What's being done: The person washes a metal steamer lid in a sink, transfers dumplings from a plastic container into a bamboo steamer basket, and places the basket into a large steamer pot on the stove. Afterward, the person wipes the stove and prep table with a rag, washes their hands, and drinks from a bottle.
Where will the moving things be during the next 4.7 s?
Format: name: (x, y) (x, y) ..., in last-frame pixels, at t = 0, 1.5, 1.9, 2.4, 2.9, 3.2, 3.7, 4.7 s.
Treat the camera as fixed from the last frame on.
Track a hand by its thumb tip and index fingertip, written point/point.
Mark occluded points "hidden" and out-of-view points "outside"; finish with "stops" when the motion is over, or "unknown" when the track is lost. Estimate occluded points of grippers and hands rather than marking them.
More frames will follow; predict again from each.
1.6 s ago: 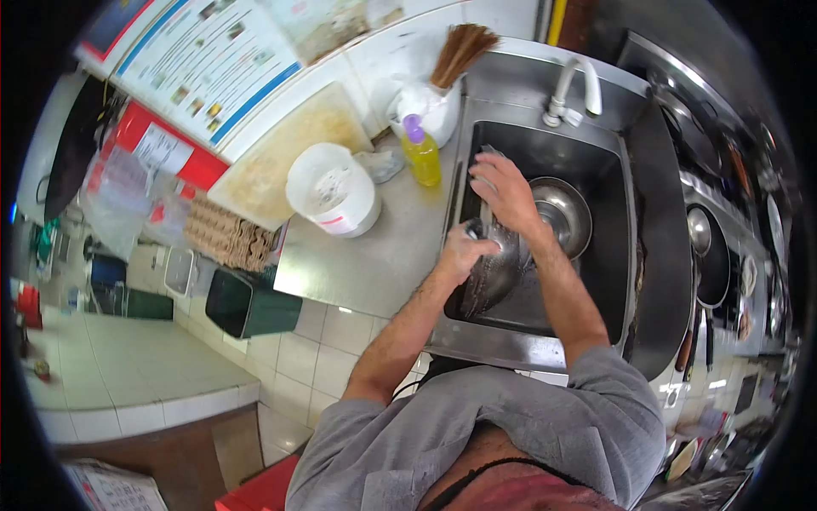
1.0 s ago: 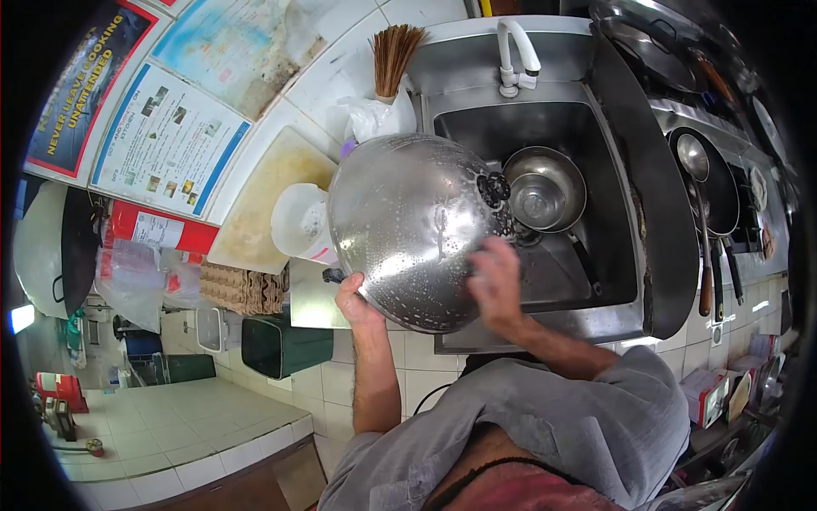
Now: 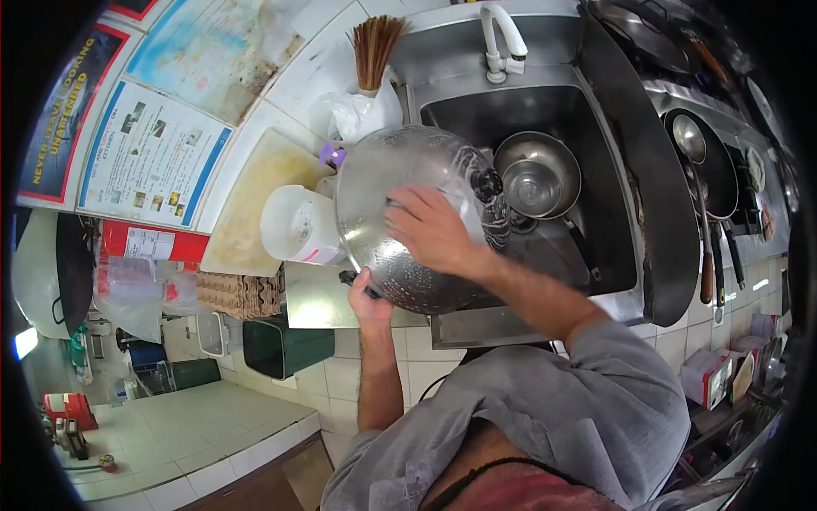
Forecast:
domed steel steamer lid with black knob: (421, 220) (438, 223) (455, 219) (420, 216) (410, 222) (415, 222) (446, 230) (488, 211)
dark scouring pad: hidden hidden hidden hidden hidden hidden (475, 178) (297, 220)
left hand: (363, 271)/(372, 250) (389, 227)/(393, 220) (450, 283)/(444, 275) (378, 276)/(375, 257) (376, 283)/(373, 264) (377, 282)/(374, 266) (446, 256)/(442, 247) (449, 240)/(436, 233)
right hand: (398, 191)/(399, 179) (425, 192)/(429, 177) (463, 158)/(464, 155) (457, 121)/(452, 128) (406, 167)/(407, 153) (479, 149)/(472, 146) (459, 193)/(458, 173) (538, 200)/(530, 206)

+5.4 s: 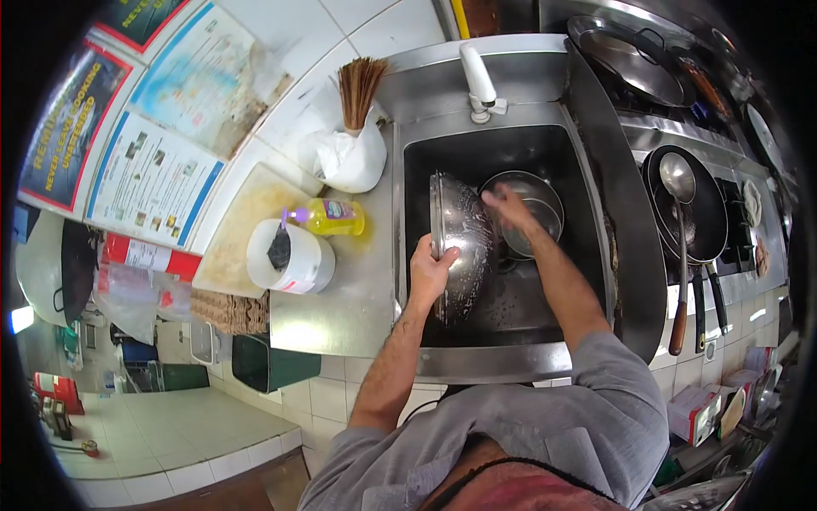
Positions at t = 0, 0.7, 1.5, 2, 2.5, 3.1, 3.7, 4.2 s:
domed steel steamer lid with black knob: (462, 248) (458, 239) (457, 247) (456, 220) (507, 220) (515, 205) (503, 172) (512, 193)
left hand: (456, 250)/(440, 235) (438, 243)/(432, 235) (446, 252)/(440, 242) (403, 223)/(402, 209) (478, 154)/(476, 141) (491, 130)/(476, 130) (455, 106)/(444, 117) (479, 119)/(466, 119)
right hand: (484, 189)/(495, 187) (489, 102)/(496, 100) (481, 169)/(493, 164) (523, 225)/(533, 223) (503, 240)/(521, 233) (496, 249)/(510, 236) (507, 234)/(521, 218) (527, 228)/(540, 229)

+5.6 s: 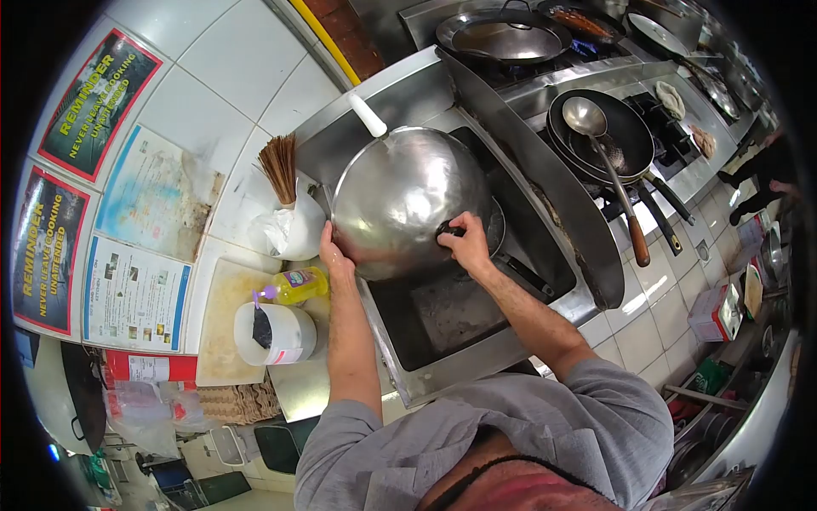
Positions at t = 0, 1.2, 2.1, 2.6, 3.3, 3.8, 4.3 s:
domed steel steamer lid with black knob: (408, 202) (437, 257) (451, 207) (395, 236) (446, 231) (476, 230) (460, 232)
left hand: (328, 222)/(336, 217) (450, 292)/(437, 306) (419, 281)/(412, 272) (334, 263)/(317, 241) (392, 180)/(392, 174) (407, 165)/(409, 165) (422, 153)/(423, 150)
right hand: (441, 240)/(452, 229) (505, 276)/(508, 264) (508, 241)/(525, 197) (470, 256)/(471, 250) (456, 166)/(449, 160) (513, 197)/(511, 178) (497, 194)/(489, 173)

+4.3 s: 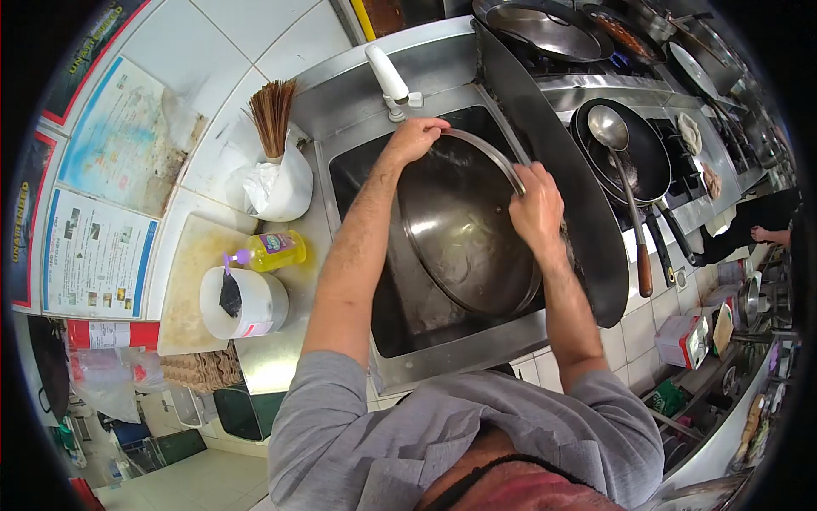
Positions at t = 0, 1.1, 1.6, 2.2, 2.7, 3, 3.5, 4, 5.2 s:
domed steel steamer lid with black knob: (468, 222) (396, 231) (413, 242) (510, 400) (484, 463) (502, 504) (746, 417) (779, 266) (791, 258)
left hand: (440, 127)/(441, 123) (319, 209)/(312, 202) (327, 235)/(325, 219) (401, 434)/(412, 447) outside outside (664, 459)/(673, 479) (733, 309)/(743, 294) (780, 213)/(782, 209)
right hand: (520, 192)/(517, 168) (408, 106)/(409, 97) (411, 108)/(414, 113) (437, 298)/(428, 252) (437, 396)/(431, 362) (452, 440)/(445, 411) unknown

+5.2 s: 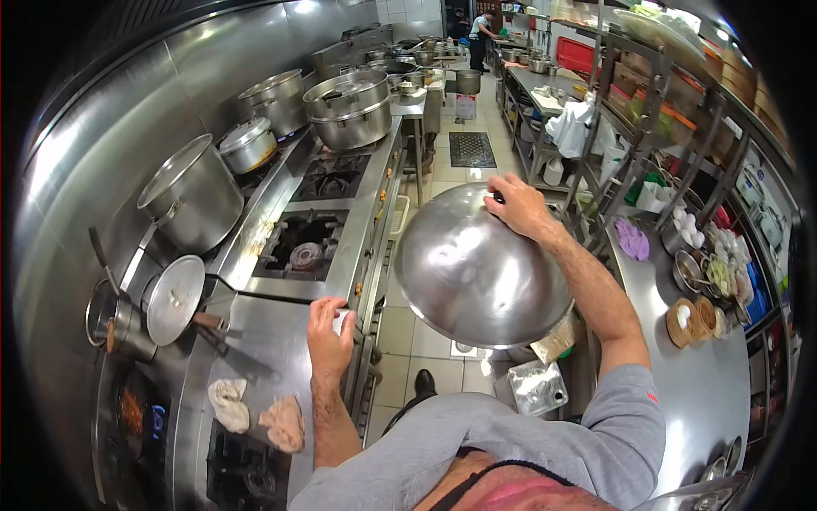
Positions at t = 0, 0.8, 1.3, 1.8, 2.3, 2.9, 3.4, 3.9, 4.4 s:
domed steel steamer lid with black knob: (483, 266) (493, 144) (477, 111) (473, 106) (443, 67) (369, 56) (350, 69) (349, 77) (363, 64)
flat steel pot lid with metal handle: (347, 92) (347, 92) (353, 87) (344, 105) (326, 81) (268, 155) (294, 231) (288, 265) (279, 260)
left hand: (351, 314)/(343, 302) (370, 93)/(368, 88) (355, 76)/(356, 74) (341, 86)/(343, 84) (326, 60)/(327, 57) (280, 107)/(278, 105) (297, 181)/(291, 180) (290, 212)/(285, 219) (305, 202)/(294, 202)
right hand: (489, 200)/(494, 188) (500, 104)/(503, 101) (487, 82)/(490, 79) (479, 77)/(481, 75) (446, 40)/(448, 37) (359, 33)/(359, 30) (336, 48)/(335, 47) (334, 57)/(331, 56) (359, 50)/(355, 43)

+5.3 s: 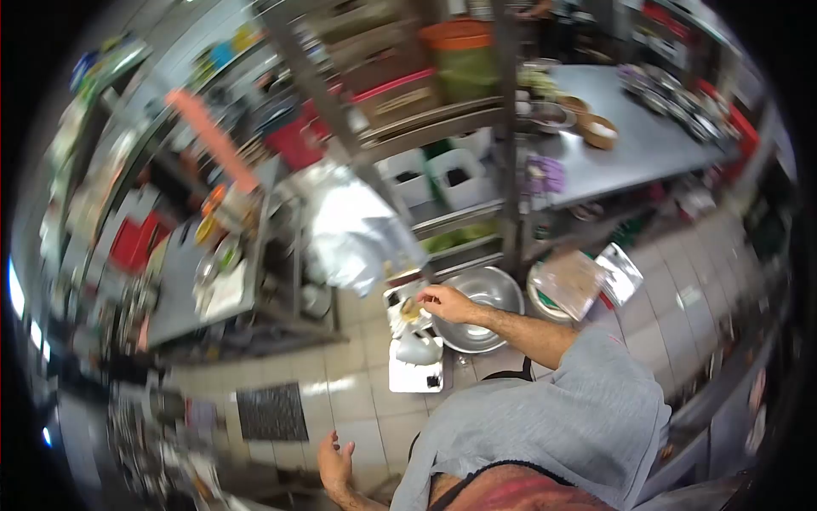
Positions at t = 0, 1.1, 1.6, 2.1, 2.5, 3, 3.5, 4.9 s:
left hand: (354, 446)/(335, 433) (612, 312)/(613, 291) (682, 261)/(685, 249) (737, 239)/(741, 235) (749, 227)/(750, 222) (752, 194)/(751, 190) (761, 175)/(761, 175) (734, 110)/(730, 108)
right hand: (425, 308)/(420, 301) (668, 329)/(667, 322) (711, 323)/(711, 319) (712, 354)/(710, 353) (750, 317)/(748, 317) (753, 273)/(751, 274) (762, 263)/(760, 263) (767, 185)/(766, 185)

